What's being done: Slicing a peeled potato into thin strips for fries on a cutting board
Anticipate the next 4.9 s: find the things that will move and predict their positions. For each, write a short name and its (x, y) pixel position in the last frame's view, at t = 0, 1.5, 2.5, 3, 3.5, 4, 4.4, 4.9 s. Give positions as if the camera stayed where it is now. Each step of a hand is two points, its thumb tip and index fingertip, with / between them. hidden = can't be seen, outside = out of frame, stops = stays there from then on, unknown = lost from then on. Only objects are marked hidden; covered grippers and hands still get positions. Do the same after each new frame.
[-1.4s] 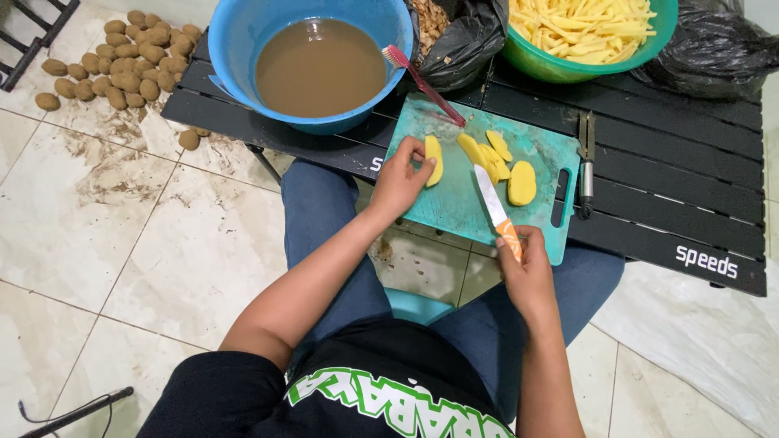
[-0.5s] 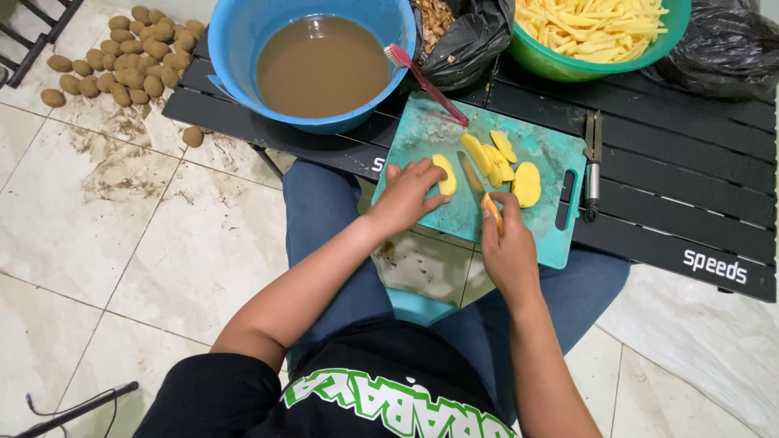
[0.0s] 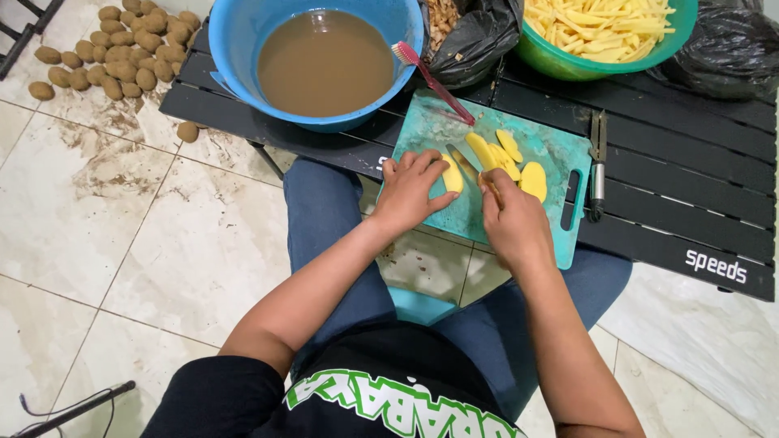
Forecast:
orange-handled knife: (473, 174) (469, 169) (499, 220) (466, 173) (483, 204) (498, 198) (463, 174) (468, 189)
right hand: (483, 190)/(479, 182) (479, 190)/(477, 179) (513, 236)/(508, 219) (477, 189)/(472, 179) (495, 226)/(490, 208) (512, 221)/(506, 209) (473, 194)/(467, 181) (477, 212)/(473, 198)

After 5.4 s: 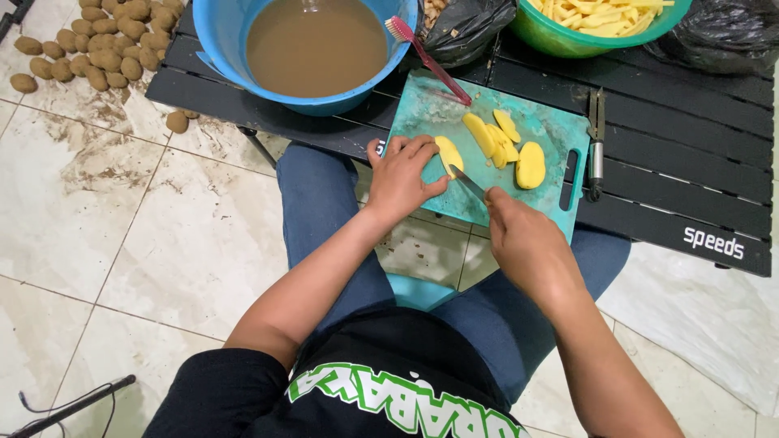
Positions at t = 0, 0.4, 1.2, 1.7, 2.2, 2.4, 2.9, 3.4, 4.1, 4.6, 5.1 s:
orange-handled knife: (477, 190) (482, 203) (545, 213) (589, 202) (661, 190) (702, 165) (686, 151) (688, 152) (688, 153) (693, 154) (683, 157)
oval peeled potato piece: (449, 157) (449, 156) (451, 166) (451, 171) (526, 85) outside hidden hidden hidden hidden hidden
left hand: (447, 177)/(437, 151) (445, 177)/(435, 154) (445, 177)/(453, 157) (435, 184)/(445, 160) (521, 100)/(529, 91) (603, 8)/outside (561, 57)/(577, 52) (572, 39)/(585, 38) (603, 46)/(605, 45) outside/(647, 1) (613, 8)/(612, 5)
right hand: (491, 213)/(485, 197) (498, 228)/(493, 206) (575, 242)/(572, 225) (609, 233)/(606, 217) (671, 219)/(675, 209) (703, 189)/(710, 183) (687, 178)/(695, 171) (685, 179)/(693, 172) (685, 181)/(694, 173) (690, 181)/(698, 174) (680, 181)/(687, 175)

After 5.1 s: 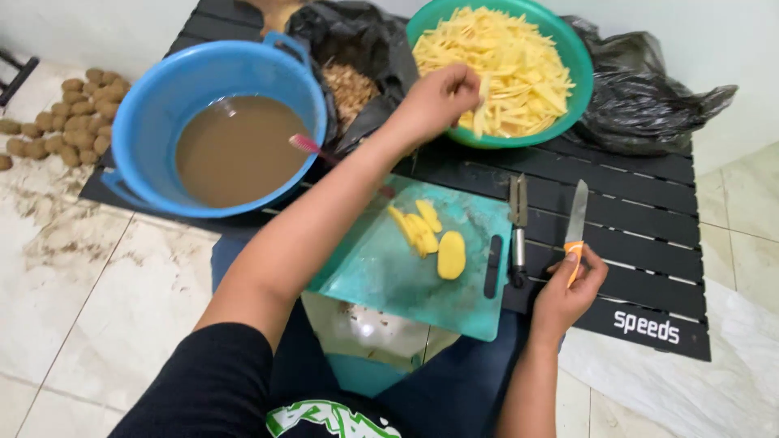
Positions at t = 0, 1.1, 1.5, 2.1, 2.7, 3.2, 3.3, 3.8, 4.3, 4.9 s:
orange-handled knife: (575, 231) (366, 254) (357, 249) (351, 250) (351, 248) (351, 253) (353, 257) (359, 274) (370, 286) (404, 273)
narrow potato strip: (481, 106) (349, 241) (350, 237) (354, 236) (354, 237) (357, 237) stops
left hand: (475, 101)/(475, 98) (359, 269)/(349, 242) (354, 265)/(352, 252) (357, 262)/(352, 246) (358, 262)/(351, 241) (358, 259)/(352, 235) (359, 260)/(351, 235) (359, 259)/(350, 234) (360, 258)/(350, 233) (345, 249)/(351, 239)
right hand: (573, 256)/(581, 248) (381, 278)/(381, 256) (370, 273)/(369, 252) (359, 270)/(361, 254) (361, 272)/(363, 253) (360, 280)/(361, 262) (363, 283)/(365, 266) (374, 302)/(371, 280) (383, 320)/(384, 291) (430, 293)/(426, 275)

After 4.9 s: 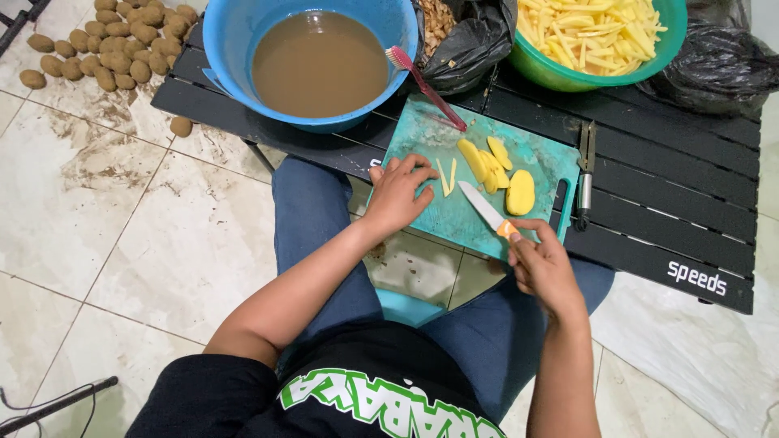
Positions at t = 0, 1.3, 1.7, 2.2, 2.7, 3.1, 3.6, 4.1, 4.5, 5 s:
orange-handled knife: (491, 215) (670, 61) (601, 87) (614, 177) (582, 209) (519, 220) (461, 218) (458, 223) (457, 214) (500, 216)
narrow potato strip: (447, 176) outside hidden hidden hidden hidden hidden hidden hidden hidden
long flat potato slice: (471, 158) (471, 158) (471, 158) (471, 158) (466, 170) (445, 188) stops
left hand: (430, 190)/(435, 181) (430, 183)/(431, 169) (434, 186)/(438, 175) (441, 197)/(438, 172) (453, 165)/(457, 155) (429, 194)/(432, 187) (443, 196)/(444, 190) stops
right hand: (518, 235)/(512, 219) (664, 95)/(688, 74) (591, 115)/(600, 90) (594, 198)/(623, 179) (564, 234)/(586, 218) (508, 233)/(526, 217) (459, 247)/(459, 229) (453, 252)/(453, 234) (454, 241)/(452, 225) (499, 240)/(507, 223)

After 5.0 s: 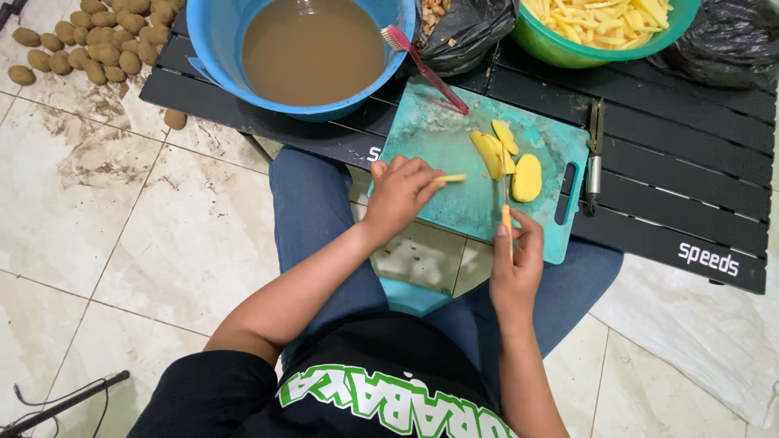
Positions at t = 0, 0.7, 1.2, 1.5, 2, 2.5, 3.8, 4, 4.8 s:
orange-handled knife: (505, 204) (502, 241) (487, 208) (470, 214) (465, 212) (464, 209) (500, 215) (489, 213) (483, 209)
long flat potato slice: (448, 179) (438, 171) (428, 172) (435, 170) (434, 173) (433, 174) (446, 156) (441, 164) (447, 174)
left hand: (441, 185)/(445, 177) (425, 179)/(429, 168) (422, 174)/(433, 155) (435, 188)/(439, 160) (437, 185)/(440, 170) (438, 185)/(440, 171) (442, 152)/(445, 137) (435, 173)/(432, 148) (448, 176)/(448, 139)
right hand: (505, 230)/(512, 212) (528, 276)/(525, 266) (493, 243)/(499, 229) (475, 246)/(480, 225) (473, 241)/(472, 220) (467, 244)/(468, 224) (508, 247)/(512, 227) (498, 243)/(500, 225) (494, 239)/(496, 219)

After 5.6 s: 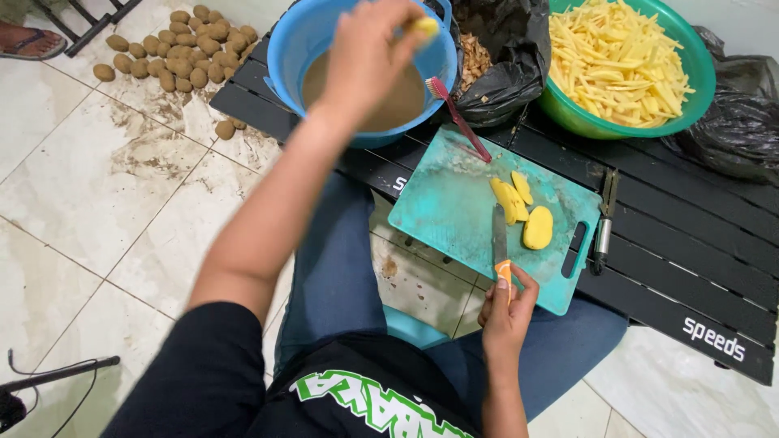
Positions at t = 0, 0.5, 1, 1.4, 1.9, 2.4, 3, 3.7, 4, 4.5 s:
orange-handled knife: (500, 252) (505, 252) (507, 253) (509, 256) (513, 258) (516, 254) (488, 233) (480, 198) stops
long flat potato slice: (424, 28) (359, 96) (399, 13) (398, 118) (409, 71) (468, 201) stops
left hand: (426, 44)/(422, 31) (364, 93)/(368, 87) (395, 21)/(389, 11) (403, 108)/(390, 105) (407, 67)/(400, 66) (463, 182)/(458, 161) (460, 223)/(459, 187) stops
right hand: (504, 282)/(512, 266) (509, 282)/(518, 267) (512, 285)/(520, 270) (512, 287)/(521, 271) (516, 289)/(525, 273) (520, 289)/(528, 272) (494, 257)/(496, 241) (485, 217)/(485, 205) (486, 216)/(486, 206) (491, 213)/(489, 207)

